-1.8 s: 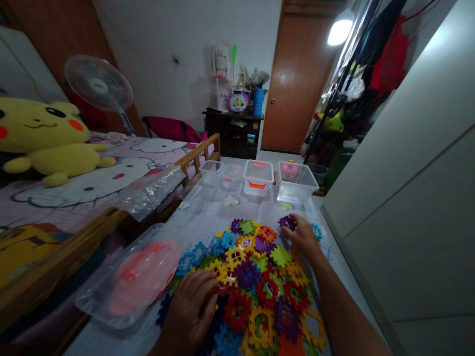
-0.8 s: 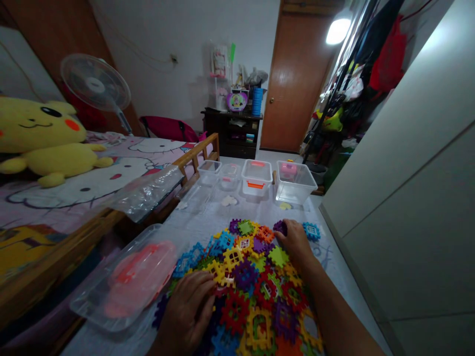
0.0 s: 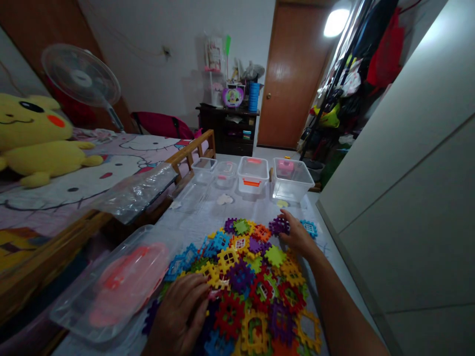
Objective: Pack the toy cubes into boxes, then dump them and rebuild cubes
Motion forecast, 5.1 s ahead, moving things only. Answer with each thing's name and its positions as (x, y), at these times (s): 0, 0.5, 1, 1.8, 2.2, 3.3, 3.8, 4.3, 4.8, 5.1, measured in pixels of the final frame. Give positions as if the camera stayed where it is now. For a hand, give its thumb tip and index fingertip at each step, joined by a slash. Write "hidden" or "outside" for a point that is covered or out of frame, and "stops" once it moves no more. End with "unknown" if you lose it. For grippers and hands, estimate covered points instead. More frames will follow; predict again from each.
purple square gear tile: (279, 226) (275, 235) (276, 229) (275, 226) (271, 234) (279, 228) (279, 229) (283, 219) (285, 221) (283, 223)
right hand: (282, 235)/(278, 211) (276, 251)/(268, 220) (284, 233)/(276, 219) (272, 236)/(269, 219) (274, 245)/(266, 228) (280, 237)/(274, 221) (278, 236)/(275, 218) (286, 227)/(280, 209) (288, 227)/(284, 213) (287, 231)/(280, 217)

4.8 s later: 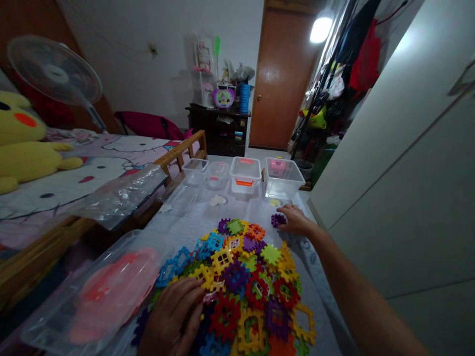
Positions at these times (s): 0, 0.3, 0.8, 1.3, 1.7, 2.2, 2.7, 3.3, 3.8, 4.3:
green gear piece: (235, 226) (235, 226) (235, 226) (235, 226) (235, 226) (235, 226) (238, 222) (254, 215) (263, 214) (282, 255)
right hand: (282, 225)/(277, 211) (281, 229)/(273, 216) (302, 236)/(294, 216) (299, 233)/(293, 216) (264, 236)/(257, 224) (257, 235)/(252, 235) (242, 226)/(235, 226) (259, 218)/(254, 211) (264, 223)/(261, 211) (282, 263)/(277, 245)

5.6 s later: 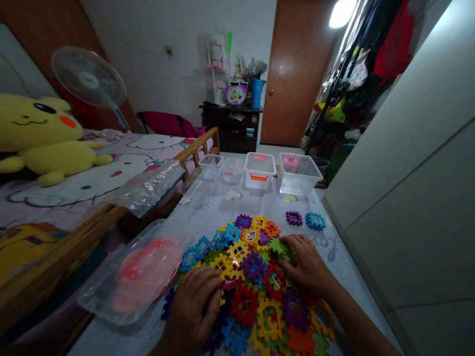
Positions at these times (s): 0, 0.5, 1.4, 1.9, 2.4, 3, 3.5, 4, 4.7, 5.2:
green gear piece: (278, 247) (266, 249) stops
yellow square gear tile: (260, 222) (260, 222) (260, 222) (255, 216) (260, 206) (259, 213) (270, 223) (261, 217) (269, 211) (271, 211)
right hand: (284, 260)/(279, 245) (269, 242)/(260, 235) (259, 232)/(255, 230) (260, 222)/(256, 220) (265, 206)/(259, 206) (260, 218)/(259, 208) (254, 254)/(245, 236) (261, 227)/(256, 211) (272, 218)/(267, 208) (280, 221)/(275, 209)

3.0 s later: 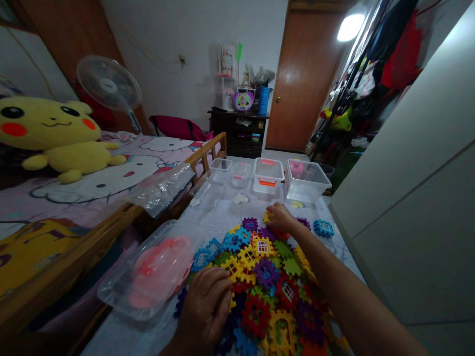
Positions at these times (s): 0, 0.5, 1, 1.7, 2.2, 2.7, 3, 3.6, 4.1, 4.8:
yellow square gear tile: (267, 218) (281, 228) (271, 222) (278, 216) stops
right hand: (268, 223)/(266, 213) (264, 259)/(254, 240) (270, 232)/(264, 216) (279, 224)/(274, 213) (289, 226)/(284, 215) (274, 259)/(270, 243) (273, 266)/(268, 253) (264, 240)/(260, 232) (256, 230)/(254, 224) (258, 215)/(254, 209)

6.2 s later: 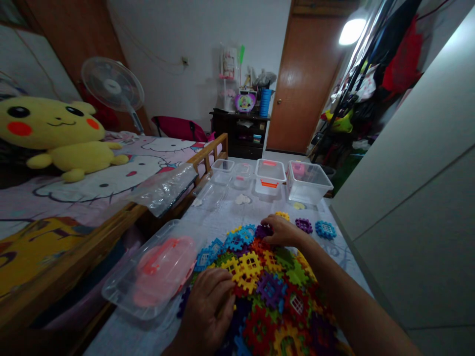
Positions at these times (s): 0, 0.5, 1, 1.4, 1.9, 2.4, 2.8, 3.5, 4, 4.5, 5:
purple gear tile with insert: (263, 231) (268, 228) (312, 214) (303, 223) (301, 222) (300, 219) (300, 219) (302, 220) stops
yellow square gear tile: (306, 258) (306, 258) (306, 258) (306, 258) (306, 258) (306, 258) (306, 258) (306, 258) (306, 258) (303, 252) (314, 244)
right hand: (265, 241)/(261, 228) (270, 240)/(263, 220) (313, 225)/(306, 211) (308, 232)/(299, 217) (306, 232)/(297, 220) (304, 230)/(296, 219) (300, 226)/(294, 207) (286, 226)/(280, 215) (309, 232)/(303, 220) (310, 263)/(303, 245) (321, 245)/(322, 244)

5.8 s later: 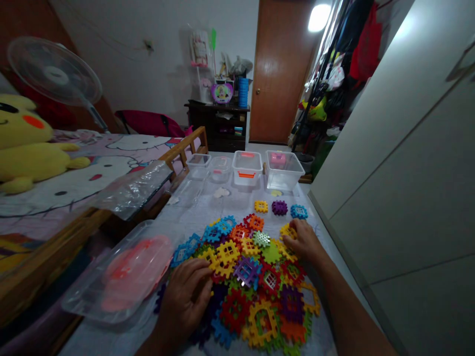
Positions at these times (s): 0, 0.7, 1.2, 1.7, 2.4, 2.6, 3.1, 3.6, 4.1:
yellow square gear tile: (288, 233) (288, 243) (296, 233) (295, 236) (297, 230) (281, 216) (259, 204) stops
right hand: (286, 236)/(288, 229) (284, 254)/(288, 249) (293, 240)/(293, 225) (293, 242)/(293, 231) (291, 234)/(292, 223) (277, 222)/(276, 208) (259, 211)/(258, 202) (260, 210)/(259, 193) (259, 231)/(256, 220)

